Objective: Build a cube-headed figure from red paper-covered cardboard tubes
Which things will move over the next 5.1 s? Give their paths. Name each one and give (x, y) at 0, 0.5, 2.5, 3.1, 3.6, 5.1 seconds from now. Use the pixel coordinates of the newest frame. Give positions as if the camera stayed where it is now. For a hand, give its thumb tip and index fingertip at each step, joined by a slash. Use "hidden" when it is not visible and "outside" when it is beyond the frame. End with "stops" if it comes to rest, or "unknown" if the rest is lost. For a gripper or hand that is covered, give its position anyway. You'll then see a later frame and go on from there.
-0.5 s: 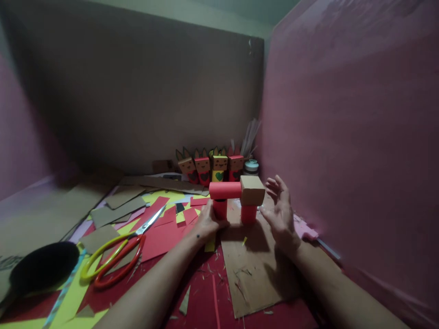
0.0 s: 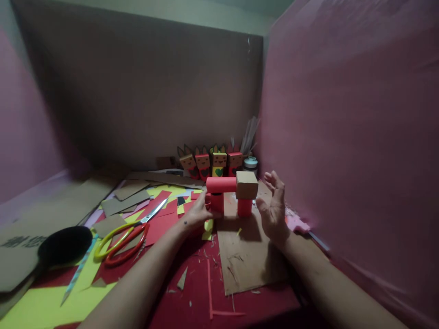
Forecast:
cardboard cube with two red tubes attached: (240, 187) (240, 187) (230, 230) (239, 202) (255, 186) (240, 189)
left hand: (220, 216)/(215, 196) (197, 213)/(201, 207) (212, 214)/(205, 197) (234, 211)/(231, 202) (228, 198)/(226, 186) (228, 208)/(220, 201)
right hand: (258, 200)/(273, 175) (259, 195)/(273, 173) (246, 237)/(232, 208) (254, 218)/(252, 193) (254, 201)/(262, 188) (242, 208)/(246, 184)

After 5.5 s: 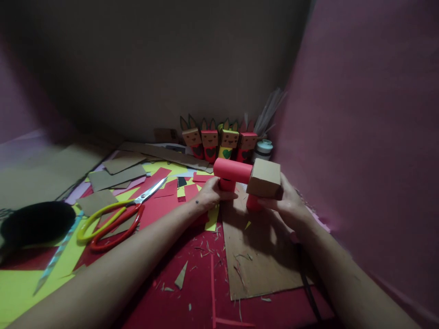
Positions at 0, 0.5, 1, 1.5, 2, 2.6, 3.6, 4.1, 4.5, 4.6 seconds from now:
left hand: (239, 196)/(231, 188) (236, 200)/(230, 191) (236, 198)/(229, 192) (236, 199)/(229, 185) (232, 199)/(231, 179) (237, 194)/(227, 177) (232, 197)/(229, 184) stops

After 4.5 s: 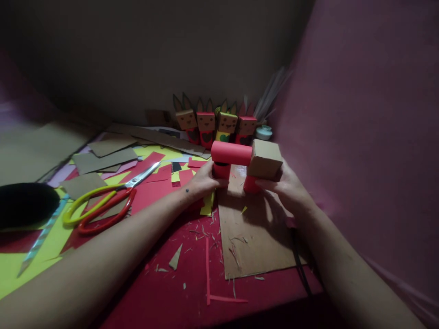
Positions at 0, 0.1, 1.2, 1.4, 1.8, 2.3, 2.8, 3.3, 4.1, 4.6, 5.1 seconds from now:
cardboard cube with two red tubes attached: (254, 159) (255, 158) (256, 158) (259, 158) (248, 162) (242, 159) (252, 158) stops
right hand: (254, 181)/(261, 155) (254, 182)/(261, 156) (252, 184)/(259, 163) (260, 174)/(283, 145) (247, 170)/(255, 124) (243, 164)/(230, 130) (248, 164)/(266, 125) (253, 167)/(252, 144) (258, 164)/(253, 143) (253, 162)/(254, 139) (263, 154)/(266, 131)

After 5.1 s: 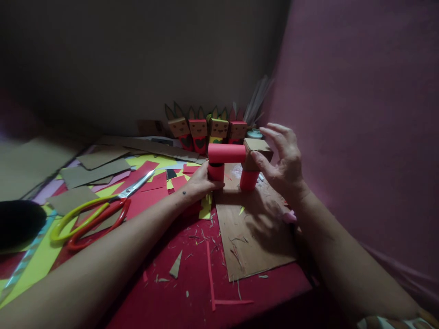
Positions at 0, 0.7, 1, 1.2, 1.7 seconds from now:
cardboard cube with two red tubes attached: (248, 155) (243, 156) (243, 155) (242, 155) (216, 161)
short red paper-covered tube: (216, 173) (208, 170) (193, 169) (181, 164) (172, 156)
left hand: (224, 186)/(221, 169) (214, 186)/(213, 170) (202, 184)/(198, 168) (193, 182)/(186, 168) (194, 172)/(177, 156)
right hand: (255, 153)/(255, 131) (246, 163)/(241, 143) (246, 162)/(242, 144) (245, 161)/(243, 142) (235, 172)/(229, 157)

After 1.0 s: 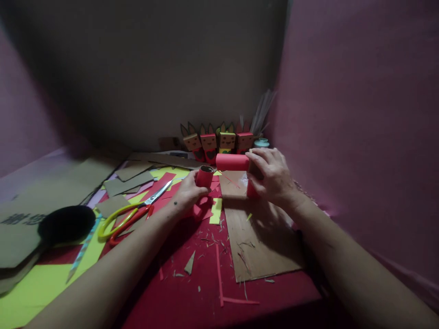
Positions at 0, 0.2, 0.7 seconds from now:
cardboard cube with two red tubes attached: (248, 164) (246, 164) (224, 171)
short red paper-covered tube: (204, 178) (194, 175) (186, 168)
left hand: (212, 191)/(209, 177) (204, 190)/(198, 178) (204, 182)/(191, 168)
right hand: (250, 171)/(246, 155) (250, 170)/(246, 153) (241, 180)/(235, 167)

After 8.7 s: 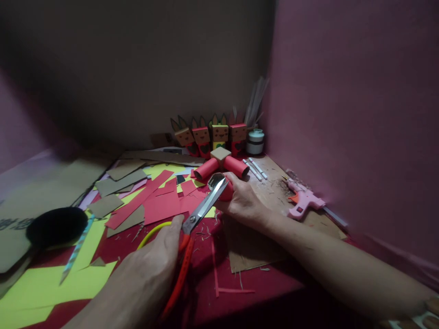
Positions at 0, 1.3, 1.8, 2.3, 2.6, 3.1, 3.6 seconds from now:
scissors with red and yellow handles: (186, 232) hidden (182, 234) (179, 237) (179, 238) (180, 237) (181, 234)

